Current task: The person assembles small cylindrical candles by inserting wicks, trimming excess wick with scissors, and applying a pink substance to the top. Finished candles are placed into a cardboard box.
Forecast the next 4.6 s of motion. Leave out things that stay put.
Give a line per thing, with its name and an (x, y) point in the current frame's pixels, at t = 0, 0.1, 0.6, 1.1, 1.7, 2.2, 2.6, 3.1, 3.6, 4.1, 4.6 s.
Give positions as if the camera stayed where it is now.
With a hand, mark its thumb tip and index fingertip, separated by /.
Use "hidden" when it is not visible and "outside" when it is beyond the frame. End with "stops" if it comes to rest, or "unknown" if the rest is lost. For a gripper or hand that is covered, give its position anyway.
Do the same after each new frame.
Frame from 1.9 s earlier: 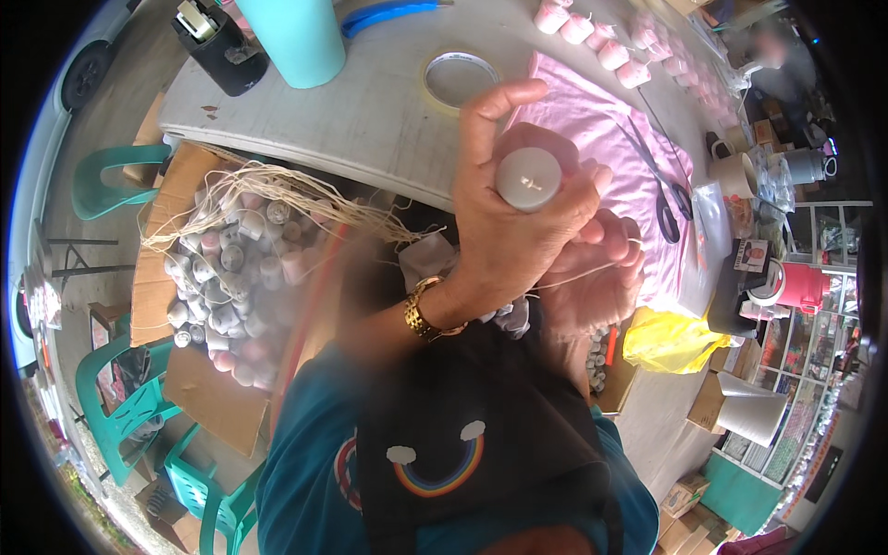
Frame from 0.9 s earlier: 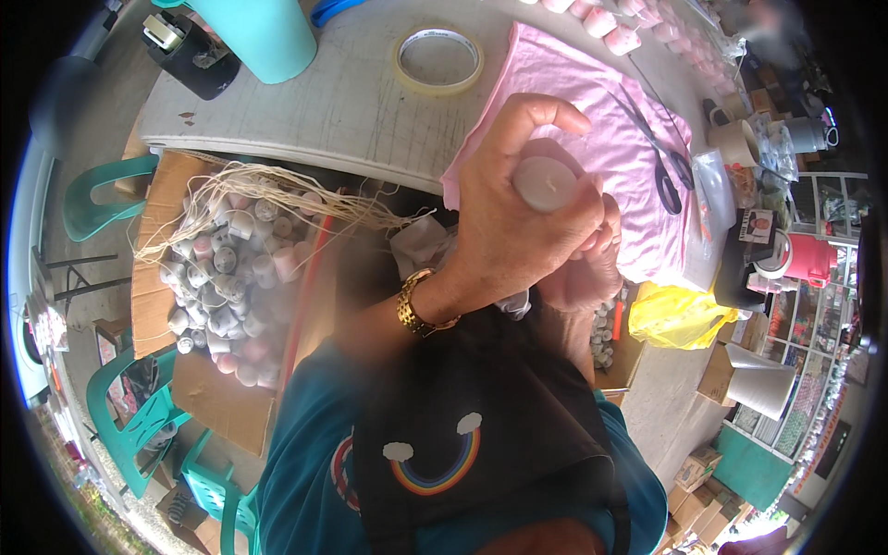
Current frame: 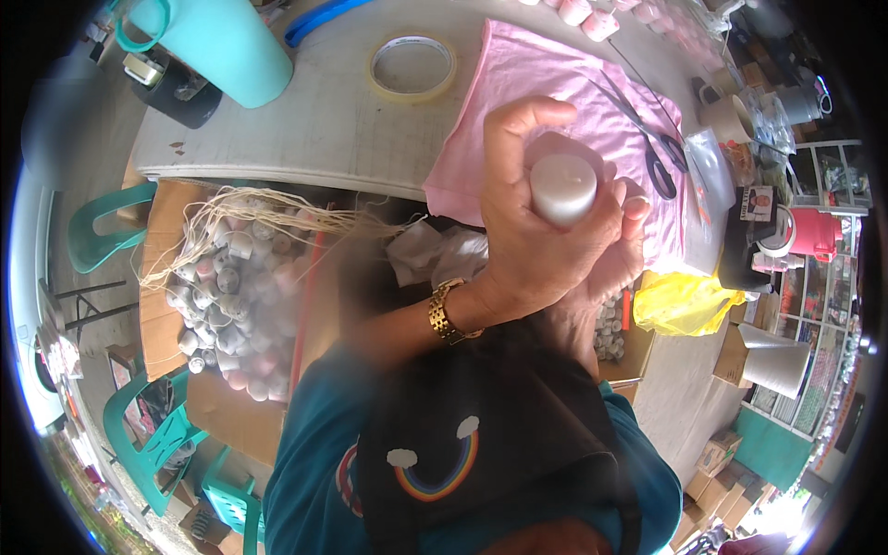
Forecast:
small pink-and-white candle: (562, 187) (569, 199) (576, 212) (565, 183) (505, 142) (510, 151) (482, 130) (484, 133) (481, 132) (483, 136) (482, 126)
thin metal rod: (642, 83) (642, 83) (642, 83) (642, 83) (642, 84) (655, 133) (558, 198) (528, 218) stops
white wick string: (634, 203) (632, 204) (620, 212) (608, 219) (605, 177) (574, 230) (527, 206) (549, 211) (548, 210) (546, 217) (545, 256)
left hand: (617, 192)/(566, 108) (618, 196)/(582, 120) (619, 206)/(597, 142) (579, 198)/(577, 98) (520, 131)/(519, 98) (492, 104)/(520, 110) (456, 83)/(480, 98) (460, 88)/(485, 96) (463, 87)/(475, 91) (467, 93)/(476, 98) (490, 101)/(492, 89)
right hand: (637, 197)/(627, 211) (625, 196)/(613, 208) (620, 204)/(599, 217) (627, 222)/(593, 213) (663, 103)/(661, 99) (716, 150)/(698, 141) (580, 280)/(579, 242) (558, 306)/(555, 267) stops

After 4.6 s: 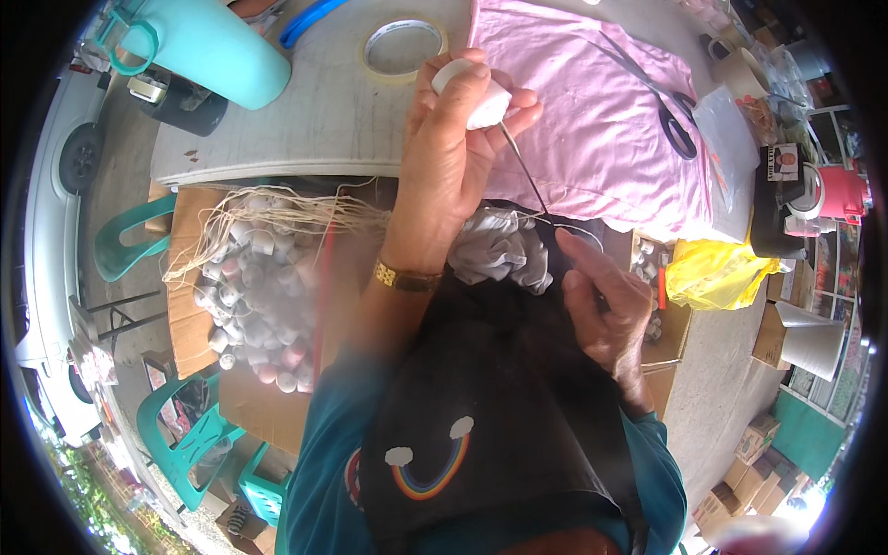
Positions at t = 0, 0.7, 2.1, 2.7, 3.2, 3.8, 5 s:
small pink-and-white candle: (473, 94) (556, 117) (535, 121) (534, 123) (554, 129) (549, 136) hidden
black-handled scissors: (658, 92) (658, 92) (658, 92) (680, 106) (703, 79) (759, 107) (632, 155)
thin metal rod: (530, 180) hidden (597, 109) stops
white wick string: (555, 222) hidden (589, 219) (593, 223) (577, 228) (574, 226) hidden
left hand: (475, 67)/(479, 57) (599, 132)/(564, 81) (565, 139)/(546, 91) (570, 143)/(549, 104) (592, 143)/(567, 114) (571, 143)/(558, 120) (545, 169)/(563, 135)
right hand: (575, 274)/(567, 229) (577, 239)/(572, 202) (646, 73)/(640, 55) (686, 67)/(679, 36) (687, 68)/(683, 77) (737, 84)/(699, 74) (651, 152)/(601, 180)

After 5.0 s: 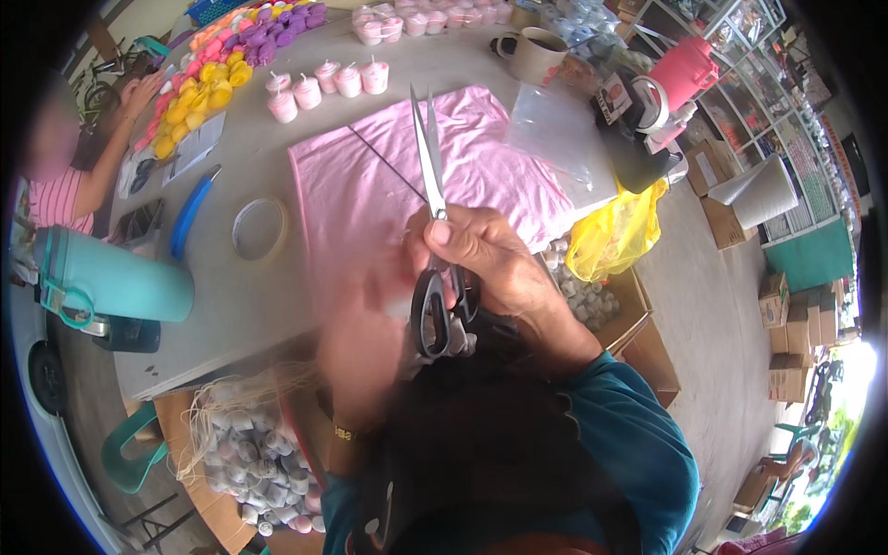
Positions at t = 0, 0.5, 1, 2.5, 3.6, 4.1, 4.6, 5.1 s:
small pink-and-white candle: hidden (383, 310) (313, 311) (307, 328) (317, 304) (271, 235) (301, 73) (208, 187)
black-handled scissors: (438, 229) (462, 196) (459, 311) (428, 311) (484, 157) (479, 155) (475, 154) (471, 152)
white wick string: hidden (434, 231) (393, 224) (386, 225) (414, 263) (406, 289) (398, 315) (391, 341)
left hand: (381, 285)/(391, 241) (434, 281)/(425, 262) (305, 262)/(347, 230) (312, 272)/(369, 234) (356, 263)/(348, 215) (340, 242)/(352, 209) (368, 249)/(382, 231) (319, 296)/(312, 280)
right hand: (436, 228)/(424, 266) (464, 152)/(446, 201) (450, 327)/(446, 325) (452, 371)/(427, 321) (510, 176)/(499, 145) (356, 221)/(318, 186) (300, 53)/(297, 41) (367, 286)/(337, 259)

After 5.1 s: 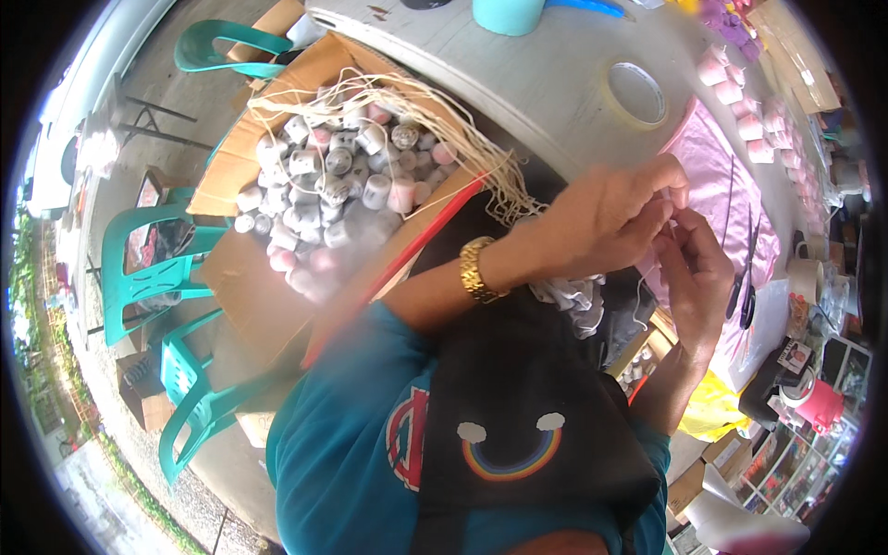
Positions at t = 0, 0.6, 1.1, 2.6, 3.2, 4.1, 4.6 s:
small pink-and-white candle: hidden hidden hidden (740, 257) (742, 252) (728, 254) (716, 252)
white wick string: (641, 289) hidden hidden (741, 286) hidden hidden (701, 291)
left hand: (668, 208)/(679, 196) (375, 198)/(405, 171) (321, 148)/(335, 98) (747, 215)/(752, 226) (756, 240)/(755, 217) (735, 266)/(738, 207) (725, 277)/(734, 205)
right hand: (657, 237)/(666, 198) (682, 323)/(678, 284) (748, 324)/(742, 307) (733, 296)/(744, 296) (730, 290)/(743, 284) (711, 285)/(719, 282) (678, 294)/(700, 277)

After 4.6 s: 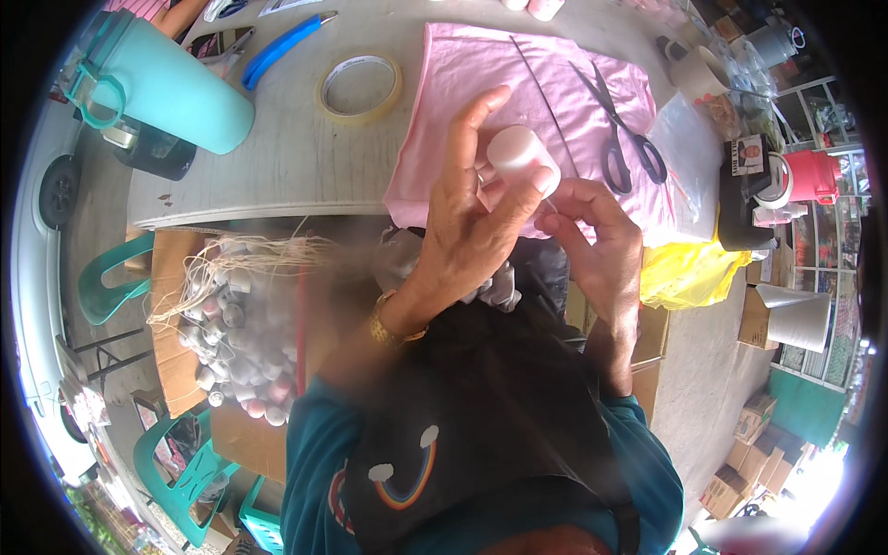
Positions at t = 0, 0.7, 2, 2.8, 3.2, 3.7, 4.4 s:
small pink-and-white candle: (523, 161) (510, 198) (477, 244) (493, 240) (501, 234) (486, 209) (475, 207)
white wick string: (551, 205) hidden hidden (534, 200) (550, 191) (537, 202) (530, 186)
left hand: (553, 177)/(508, 95) (528, 191)/(523, 161) (484, 222)/(505, 182) (502, 206)/(511, 203) (518, 208)/(534, 217) (524, 212)/(530, 200) (518, 196)/(513, 187)
right hand: (542, 220)/(552, 185) (552, 463)/(537, 478) (505, 223)/(504, 203) (560, 186)/(566, 185) (574, 173)/(577, 172) (544, 188)/(551, 184) (536, 185)/(550, 173)

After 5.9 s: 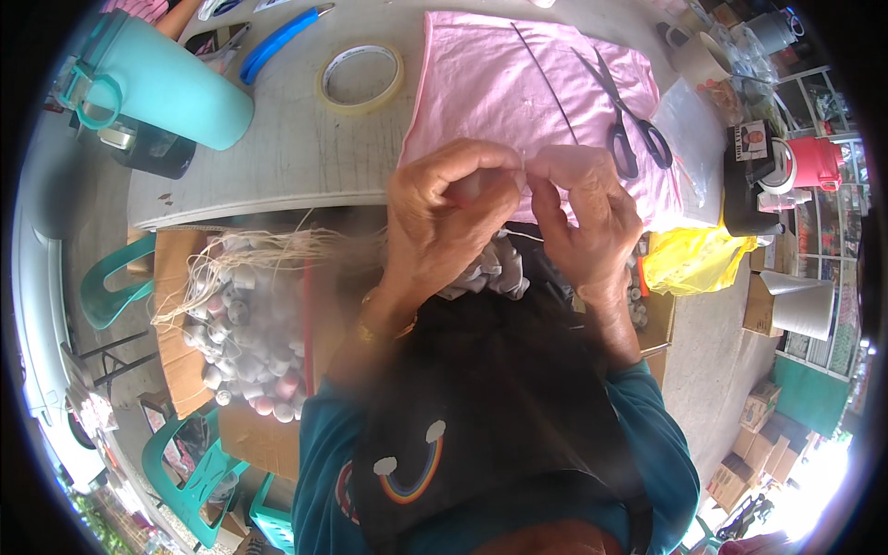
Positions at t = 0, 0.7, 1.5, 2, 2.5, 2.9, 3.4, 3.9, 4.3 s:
small pink-and-white candle: (469, 187) (477, 184) (487, 180) (482, 173) (535, 188) (546, 208) (545, 224) stops
white wick string: (524, 166) (545, 202) (510, 122) (566, 213) (536, 181) (550, 205) (549, 222) stops
left hand: (511, 183)/(516, 171) (511, 210)/(551, 176) (535, 186)/(504, 107) (541, 179)/(457, 78) (597, 212)/(572, 170) (581, 208)/(568, 192) (583, 226)/(574, 215) unknown
right hand: (534, 173)/(538, 161) (567, 187)/(578, 172) (490, 217)/(482, 199) (607, 227)/(569, 241) (618, 181)/(607, 196) (598, 171)/(589, 185) (594, 173)/(579, 185) (600, 177)/(582, 193) (595, 172)/(577, 195)

